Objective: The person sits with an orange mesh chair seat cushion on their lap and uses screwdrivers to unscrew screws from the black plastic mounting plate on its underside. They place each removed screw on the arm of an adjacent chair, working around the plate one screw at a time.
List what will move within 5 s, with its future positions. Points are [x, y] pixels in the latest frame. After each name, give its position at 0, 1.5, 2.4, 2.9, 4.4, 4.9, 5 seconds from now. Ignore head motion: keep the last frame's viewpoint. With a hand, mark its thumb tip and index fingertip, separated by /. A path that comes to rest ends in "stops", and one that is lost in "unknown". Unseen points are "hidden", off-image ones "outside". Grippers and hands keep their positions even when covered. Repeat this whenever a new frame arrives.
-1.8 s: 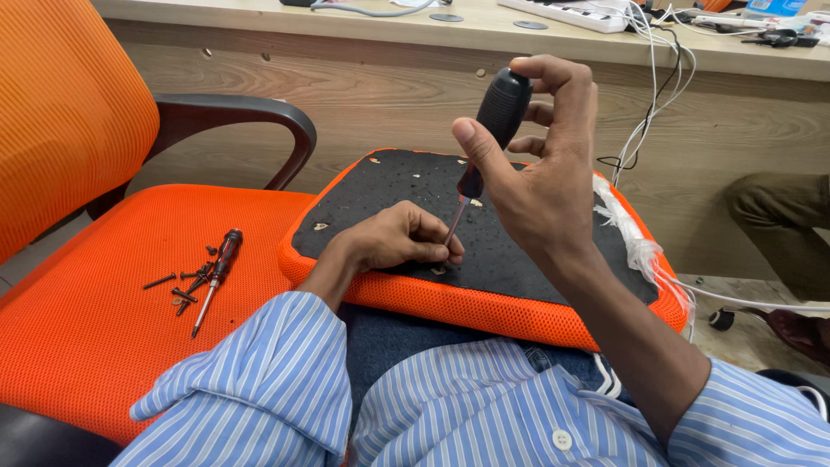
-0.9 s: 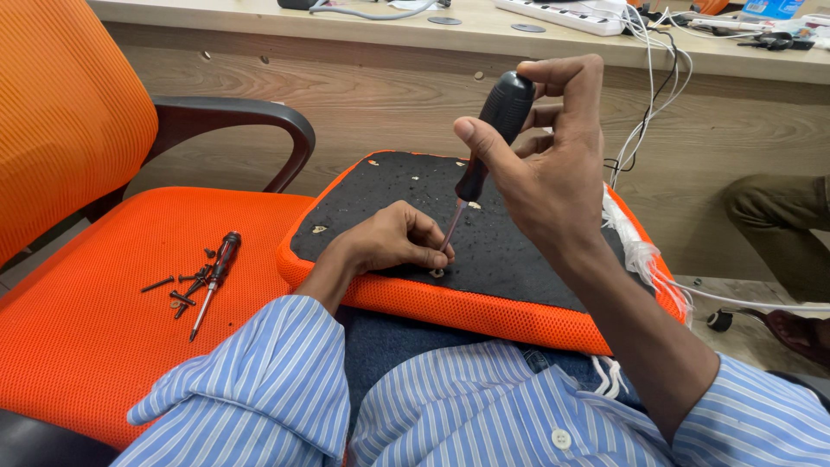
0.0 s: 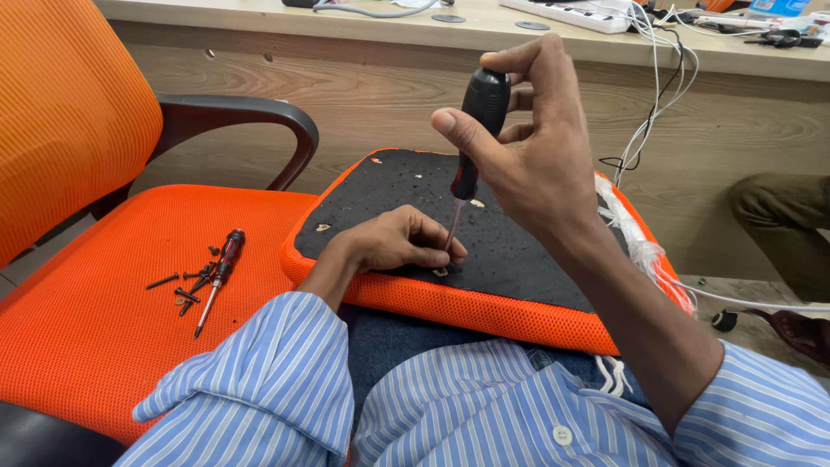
black-handled screwdriver: [475, 145] [456, 153] [504, 174] [492, 206] [395, 215] [283, 239] [258, 247]
small dark screw: hidden hidden [419, 208] [390, 213] [311, 199] hidden hidden
left hand: [448, 263]/[461, 255] [459, 265]/[444, 265] [417, 213]/[423, 214] [408, 216]/[407, 218] [313, 205]/[322, 193] [208, 217]/[206, 218] [181, 228]/[180, 232]
right hand: [445, 123]/[494, 78] [434, 154]/[466, 70] [490, 156]/[514, 147] [504, 178]/[500, 202] [423, 217]/[401, 201] [300, 251]/[287, 234] [276, 254]/[264, 240]

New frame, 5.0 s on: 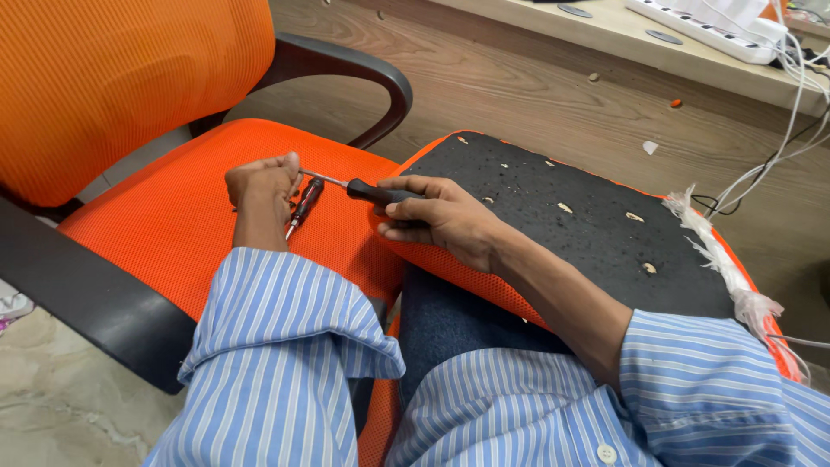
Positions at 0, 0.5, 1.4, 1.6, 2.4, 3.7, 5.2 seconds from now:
black-handled screwdriver: [373, 193] [332, 197] [347, 193] [367, 189] [487, 203] [625, 198] [694, 202]
left hand: [293, 159]/[290, 162] [261, 179]/[260, 174] [267, 156]/[268, 138] [304, 165]/[315, 162] [406, 191]/[401, 162] [484, 258]/[461, 225] [525, 241]/[491, 215]
right hand: [392, 204]/[377, 189] [349, 210]/[341, 195] [364, 199]/[355, 187] [378, 194]/[369, 181] [496, 220]/[486, 208] [632, 223]/[624, 213] [697, 227]/[691, 217]

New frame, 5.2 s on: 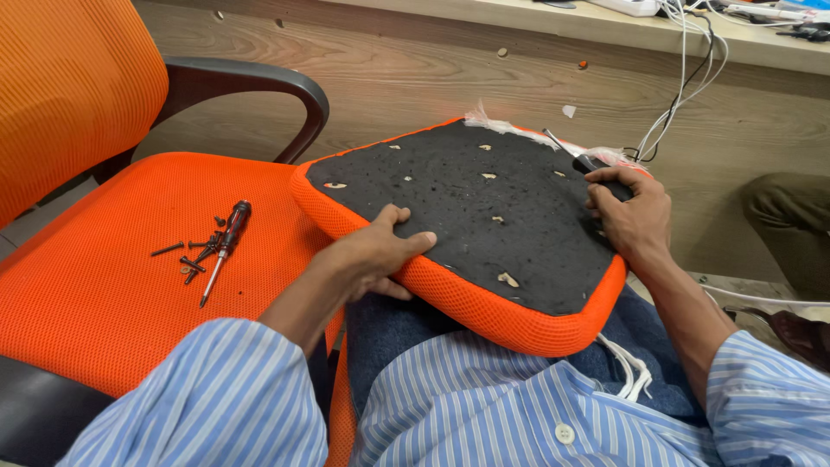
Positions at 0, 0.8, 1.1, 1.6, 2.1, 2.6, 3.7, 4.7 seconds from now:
black-handled screwdriver: [589, 165] [542, 198] [540, 203] [548, 201] [542, 204] [506, 155] [456, 122] [458, 121]
orange seat cushion with black underside: [473, 227] [480, 233] [478, 236] [485, 247] [491, 250] [484, 252] stops
left hand: [433, 235]/[404, 215] [402, 196]/[379, 184] [379, 189]/[342, 167] [366, 238]/[323, 217] [378, 260]/[327, 232] [404, 227]/[419, 197] [433, 225]/[428, 213] [432, 233]/[428, 224]
right hand: [596, 188]/[590, 179] [542, 214]/[537, 208] [545, 226]/[543, 219] [561, 227]/[558, 210] [557, 232]/[561, 189] [523, 129]/[546, 123] [438, 100]/[483, 72] [448, 104]/[497, 76]

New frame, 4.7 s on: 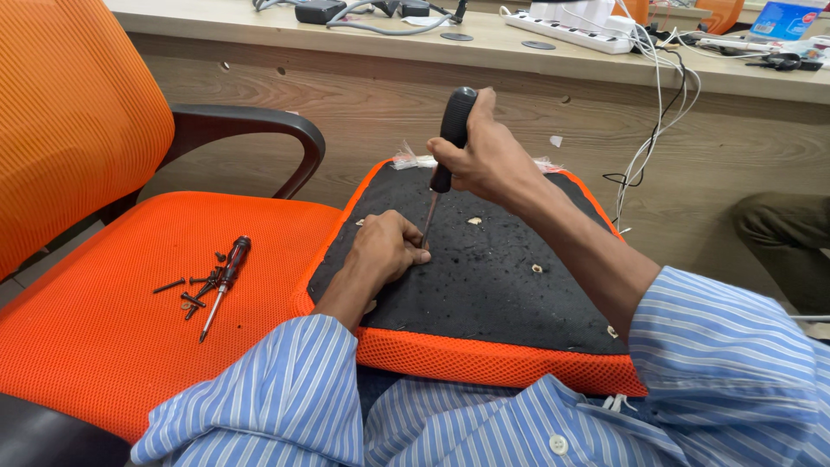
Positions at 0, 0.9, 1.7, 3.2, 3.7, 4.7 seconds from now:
black-handled screwdriver: [446, 156] [435, 162] [437, 161] [445, 173] [445, 173] [440, 160]
left hand: [426, 260]/[422, 251] [426, 229]/[435, 232] [429, 233]/[435, 240] stops
right hand: [435, 141]/[480, 114] [421, 156]/[442, 90] [422, 162]/[435, 96] [414, 100]/[446, 113] [421, 110]/[445, 109] [426, 136]/[466, 103]

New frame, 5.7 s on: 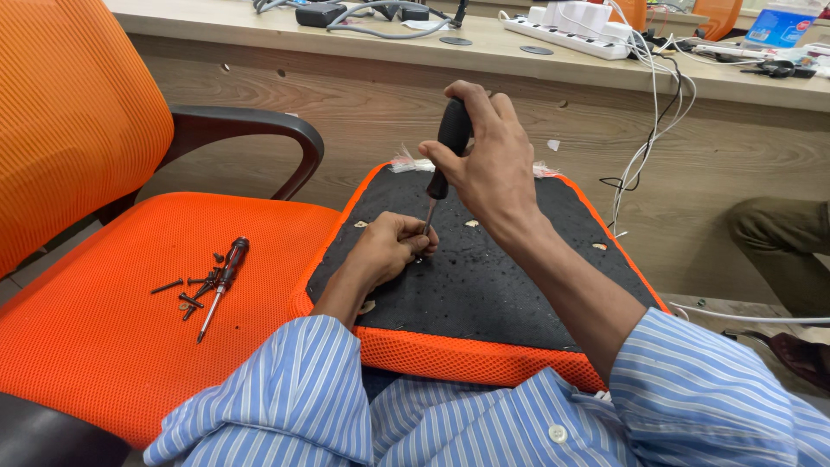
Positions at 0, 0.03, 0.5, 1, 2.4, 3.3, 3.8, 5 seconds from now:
black-handled screwdriver: [444, 166] [442, 166] [445, 167] [444, 166] [447, 168] [441, 167] [432, 166] [427, 162]
left hand: [431, 242]/[436, 246] [430, 242]/[436, 246] [429, 245]/[433, 249] [430, 245]/[433, 251] [429, 246]/[433, 252] [428, 244]/[432, 248] [428, 245]/[432, 248] [422, 255]/[420, 256]
right hand: [424, 149]/[453, 97] [423, 148]/[452, 95] [429, 150]/[455, 91] [426, 145]/[446, 92] [432, 149]/[455, 110] [415, 146]/[453, 91] [415, 156]/[423, 105] [421, 152]/[435, 83]

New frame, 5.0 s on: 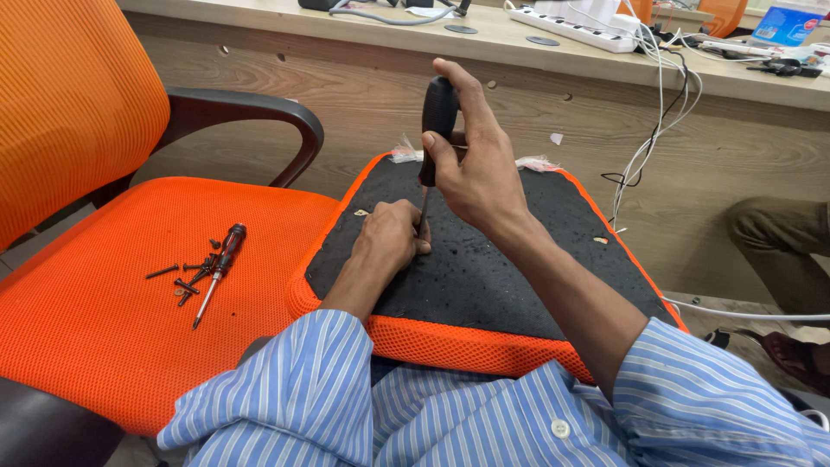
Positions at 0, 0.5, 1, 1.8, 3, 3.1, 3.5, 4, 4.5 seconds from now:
black-handled screwdriver: [432, 149] [447, 150] [444, 151] [440, 146] [437, 149] [436, 149] [445, 146] [439, 151] [453, 149]
left hand: [424, 245]/[422, 246] [428, 246]/[423, 242] [430, 251]/[423, 244] [431, 239]/[432, 233] [431, 242]/[427, 236] [432, 244]/[431, 235] [432, 245]/[428, 239] [440, 248]/[427, 247] [444, 239]/[425, 235]
right hand: [426, 139]/[442, 68] [443, 135]/[464, 75] [439, 127]/[455, 69] [416, 114]/[450, 73] [428, 128]/[443, 74] [422, 124]/[439, 70] [446, 121]/[460, 70] [432, 127]/[445, 73] [431, 141]/[475, 75]

